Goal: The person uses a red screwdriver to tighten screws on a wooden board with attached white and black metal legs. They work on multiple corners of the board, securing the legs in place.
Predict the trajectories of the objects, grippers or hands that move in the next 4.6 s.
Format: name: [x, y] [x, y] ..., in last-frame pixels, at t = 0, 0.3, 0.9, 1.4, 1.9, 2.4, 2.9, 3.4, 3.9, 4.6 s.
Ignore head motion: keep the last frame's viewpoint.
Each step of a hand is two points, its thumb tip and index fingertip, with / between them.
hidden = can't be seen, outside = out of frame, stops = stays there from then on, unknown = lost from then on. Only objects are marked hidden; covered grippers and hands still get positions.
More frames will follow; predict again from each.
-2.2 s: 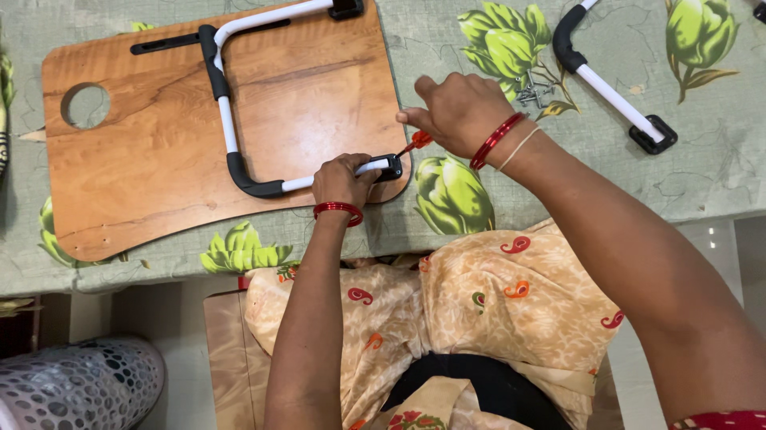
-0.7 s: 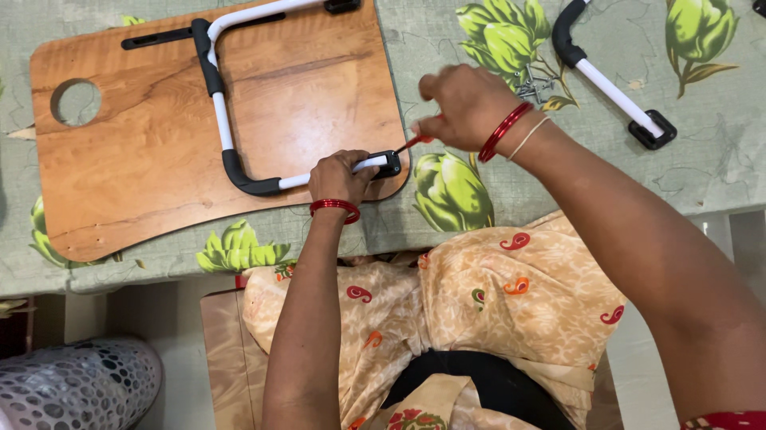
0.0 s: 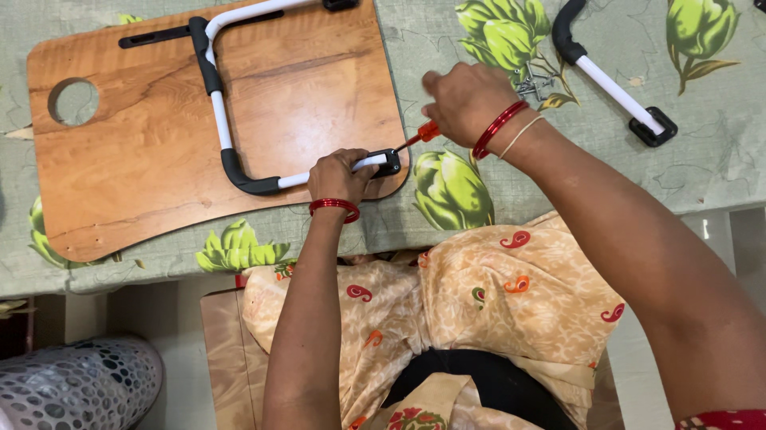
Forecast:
red screwdriver: [427, 131] [424, 130] [424, 124] [416, 115] [415, 129] [417, 118] [430, 103] [466, 113] [469, 118] [472, 119]
left hand: [376, 168]/[364, 155] [376, 168]/[364, 155] [375, 166]/[364, 156] [376, 167]/[364, 155] [377, 167]/[365, 155] [377, 167]/[364, 155] [377, 169]/[365, 159] [383, 156]/[382, 151] [387, 155]/[385, 154] [383, 156]/[378, 148]
right hand: [424, 112]/[436, 93] [411, 106]/[433, 81] [414, 94]/[440, 85] [416, 100]/[433, 82] [406, 109]/[432, 95] [421, 111]/[423, 98] [433, 85]/[452, 82] [483, 97]/[490, 105] [490, 102]/[495, 111] [492, 104]/[496, 112]

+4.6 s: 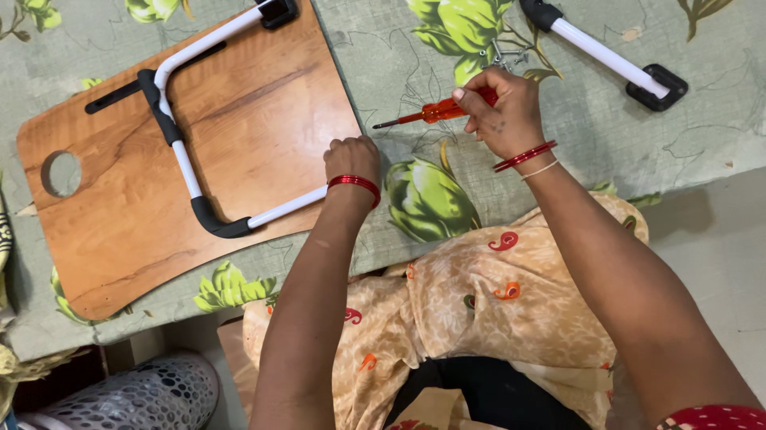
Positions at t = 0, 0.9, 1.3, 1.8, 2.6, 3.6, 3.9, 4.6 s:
red screwdriver: [438, 111] [551, 65] [515, 95] [396, 159] [373, 161] [317, 188] [322, 172] [310, 185]
left hand: [363, 158]/[358, 150] [457, 102]/[455, 93] [384, 153]/[376, 134] [365, 211]/[332, 161] [366, 209]/[334, 157] [365, 199]/[331, 154] [364, 203]/[330, 154] [364, 195]/[329, 150]
right hand: [456, 91]/[464, 98] [602, 57]/[597, 68] [557, 70]/[571, 62] [403, 142]/[412, 117] [373, 143]/[385, 123] [286, 128]/[294, 138] [283, 123]/[283, 114] [263, 156]/[266, 159]

